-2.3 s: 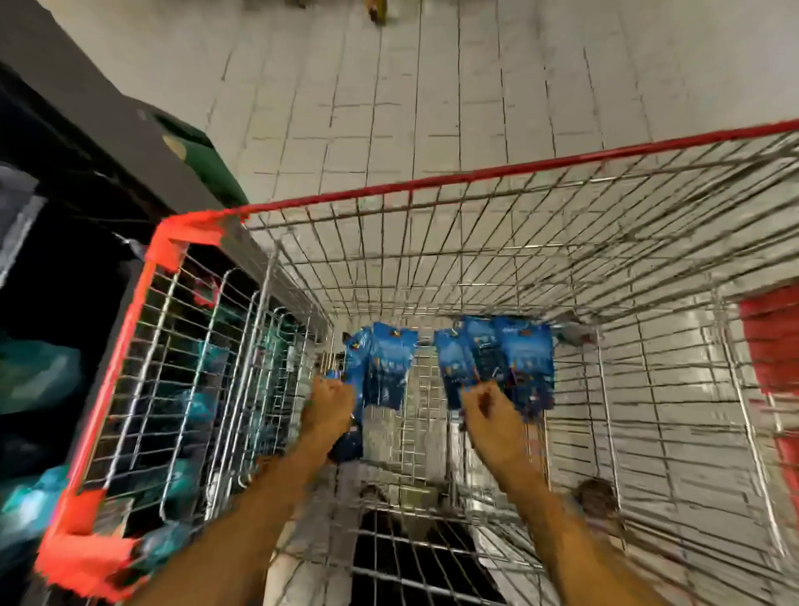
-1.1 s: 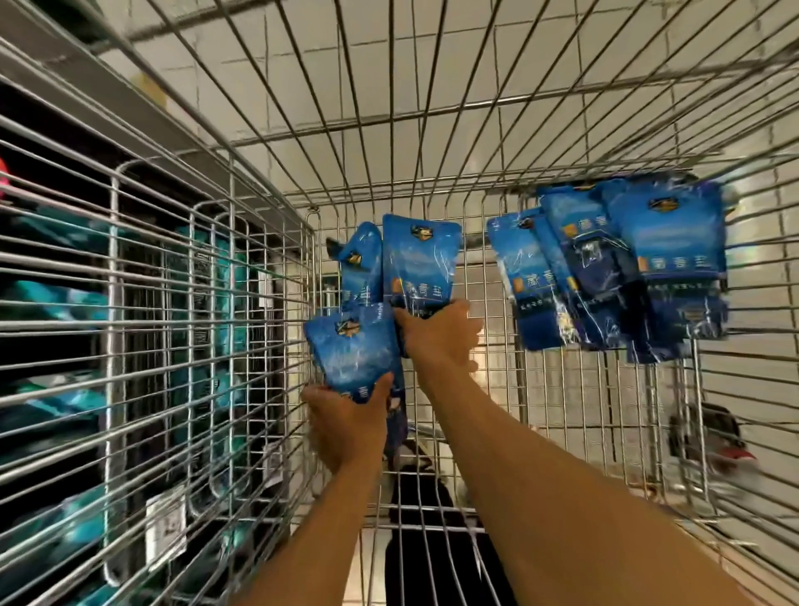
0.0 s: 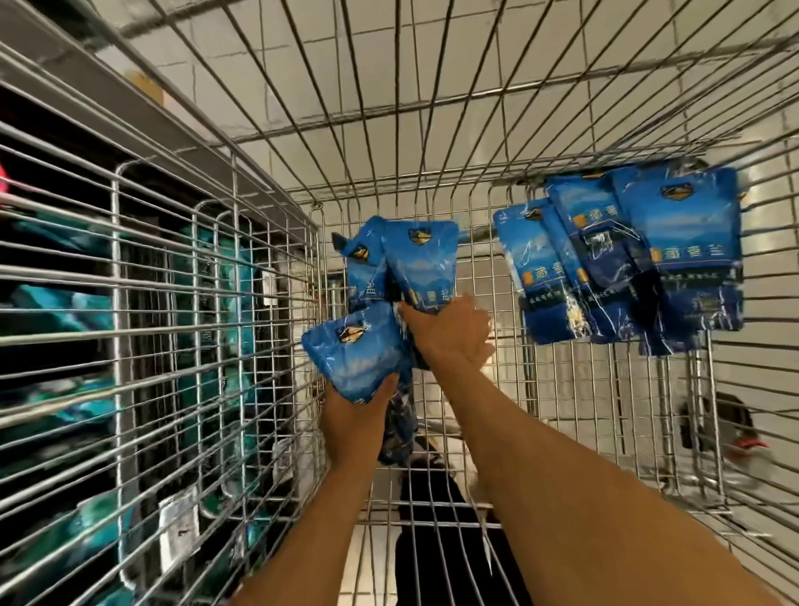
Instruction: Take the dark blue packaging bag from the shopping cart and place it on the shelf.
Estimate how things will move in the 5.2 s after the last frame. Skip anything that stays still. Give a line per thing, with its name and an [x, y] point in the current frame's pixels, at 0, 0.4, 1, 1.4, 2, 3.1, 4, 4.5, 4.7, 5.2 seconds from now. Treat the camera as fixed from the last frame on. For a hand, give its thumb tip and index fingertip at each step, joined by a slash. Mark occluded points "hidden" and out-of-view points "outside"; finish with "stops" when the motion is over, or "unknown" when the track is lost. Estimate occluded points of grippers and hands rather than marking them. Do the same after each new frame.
dark blue salt bag: [370, 381] [371, 388] [375, 373] [374, 423] hidden hidden hidden hidden hidden hidden
dark blue salt bag: [422, 281] [439, 296] [527, 355] hidden hidden hidden hidden hidden hidden hidden
left hand: [391, 373]/[362, 366] [387, 373]/[364, 370] [398, 348]/[369, 347] [485, 328]/[365, 249] unknown
right hand: [400, 302]/[456, 307] [426, 322]/[462, 307] [527, 303]/[488, 332] unknown

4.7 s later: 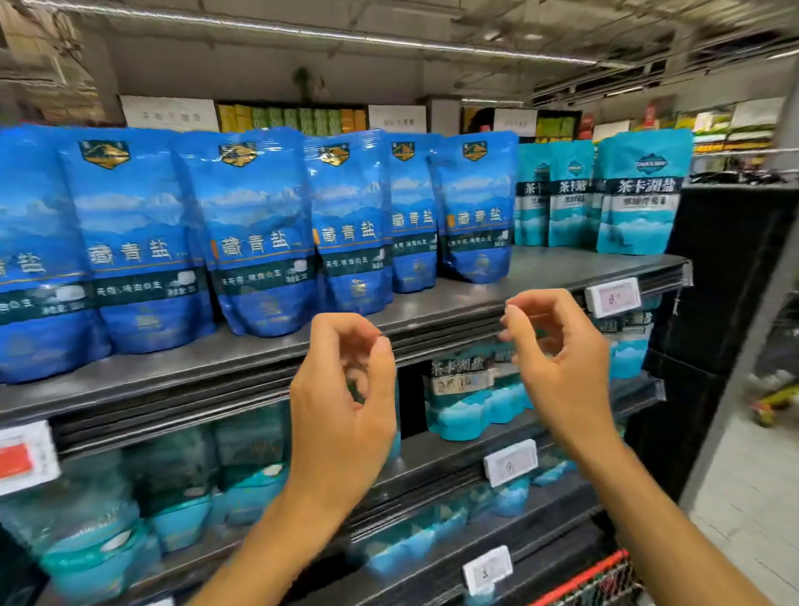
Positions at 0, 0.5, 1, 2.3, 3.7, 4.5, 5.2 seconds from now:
dark blue salt bag: outside outside outside outside outside [429, 245] [428, 220]
dark blue salt bag: outside outside outside outside outside [584, 243] [506, 208]
left hand: [385, 338]/[381, 340] outside outside outside outside [432, 239]/[406, 241] [444, 287]/[402, 272]
right hand: [511, 307]/[510, 309] outside outside outside outside [536, 271]/[550, 250] [490, 261]/[492, 241]

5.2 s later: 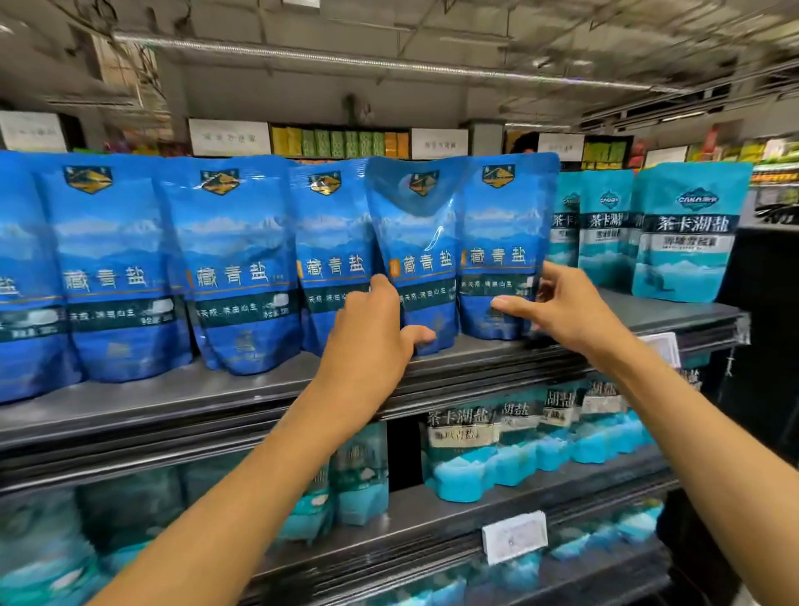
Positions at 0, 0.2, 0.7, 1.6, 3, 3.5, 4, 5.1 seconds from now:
dark blue salt bag: outside outside outside outside outside outside outside [80, 550]
left hand: [435, 329]/[388, 309] [428, 320]/[390, 308] [473, 351]/[452, 354] outside outside outside outside [96, 571]/[159, 485]
right hand: [493, 301]/[497, 278] [485, 303]/[491, 278] [584, 313]/[591, 314] unknown

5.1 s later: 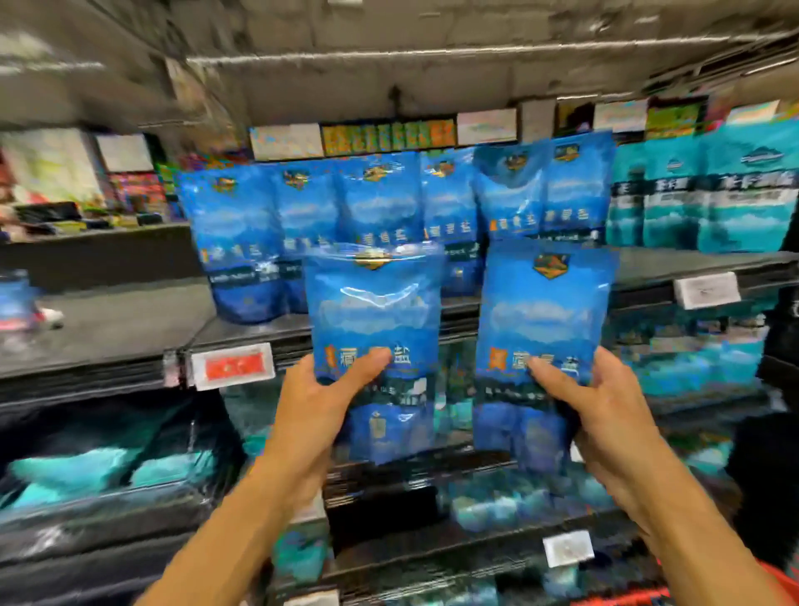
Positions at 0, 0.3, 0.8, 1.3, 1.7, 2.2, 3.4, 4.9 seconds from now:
dark blue salt bag: [376, 352] [207, 240] [206, 254] stops
dark blue salt bag: [537, 354] [370, 228] [300, 242] [297, 241] [296, 241] [286, 239] stops
left hand: [386, 361]/[384, 342] [226, 248]/[225, 243] [236, 294]/[226, 279] [233, 300]/[211, 274] [212, 280]/[182, 276] [283, 333]/[288, 342] outside outside
right hand: [530, 369]/[521, 340] [358, 252]/[361, 233] [300, 270]/[321, 261] [302, 279]/[341, 279] [306, 267]/[337, 269] [418, 281]/[420, 289] outside outside

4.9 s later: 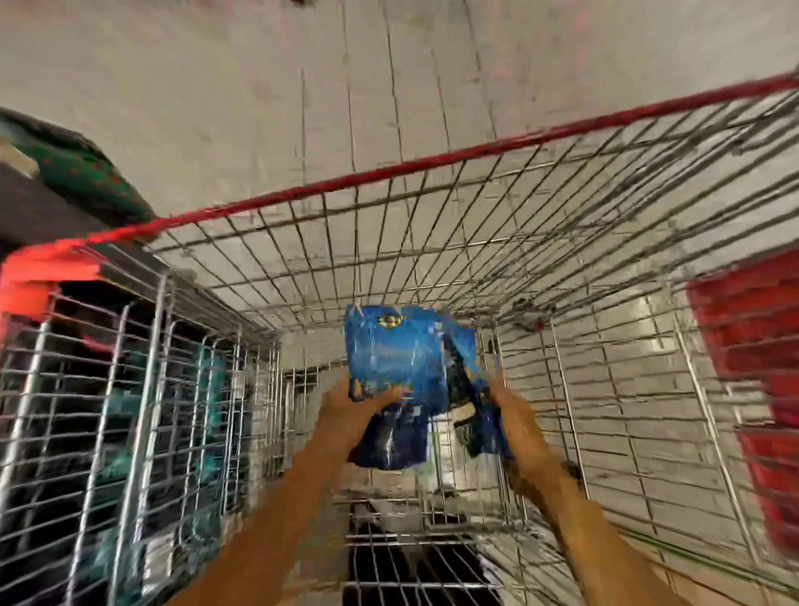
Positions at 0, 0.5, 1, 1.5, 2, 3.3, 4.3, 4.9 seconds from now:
dark blue salt bag: [472, 390] [399, 526] hidden hidden hidden hidden hidden hidden
right hand: [479, 376]/[456, 388] outside/[350, 429] unknown

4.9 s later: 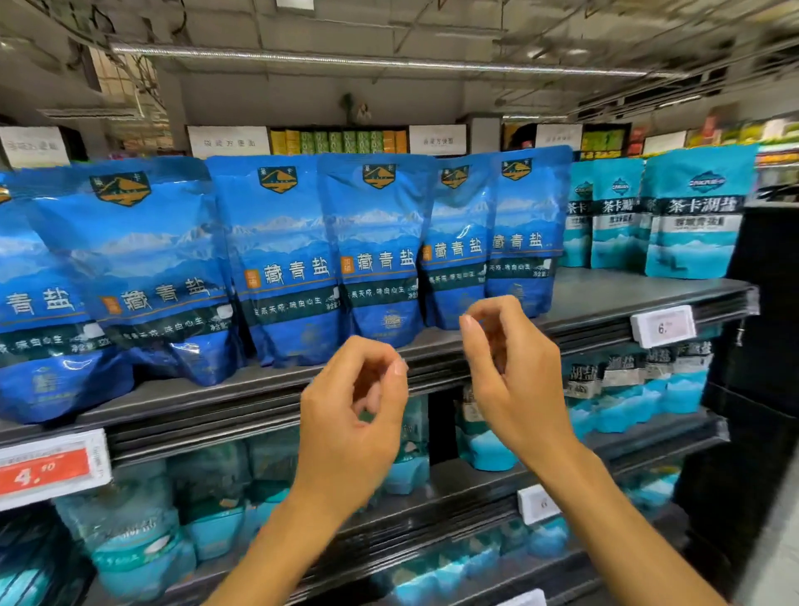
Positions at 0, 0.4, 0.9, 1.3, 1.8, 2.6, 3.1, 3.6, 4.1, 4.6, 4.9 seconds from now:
dark blue salt bag: hidden hidden outside outside outside outside outside outside [621, 400] [515, 237] [516, 241]
left hand: [399, 361]/[402, 376] [688, 517]/[684, 528] outside outside outside outside outside [719, 590]/outside [384, 443]/[401, 450] [348, 433]/[370, 442] [368, 437]/[385, 442]
right hand: [466, 317]/[468, 325] outside outside outside outside outside outside outside [627, 427]/[613, 393] [509, 262]/[518, 242] [502, 280]/[549, 237]

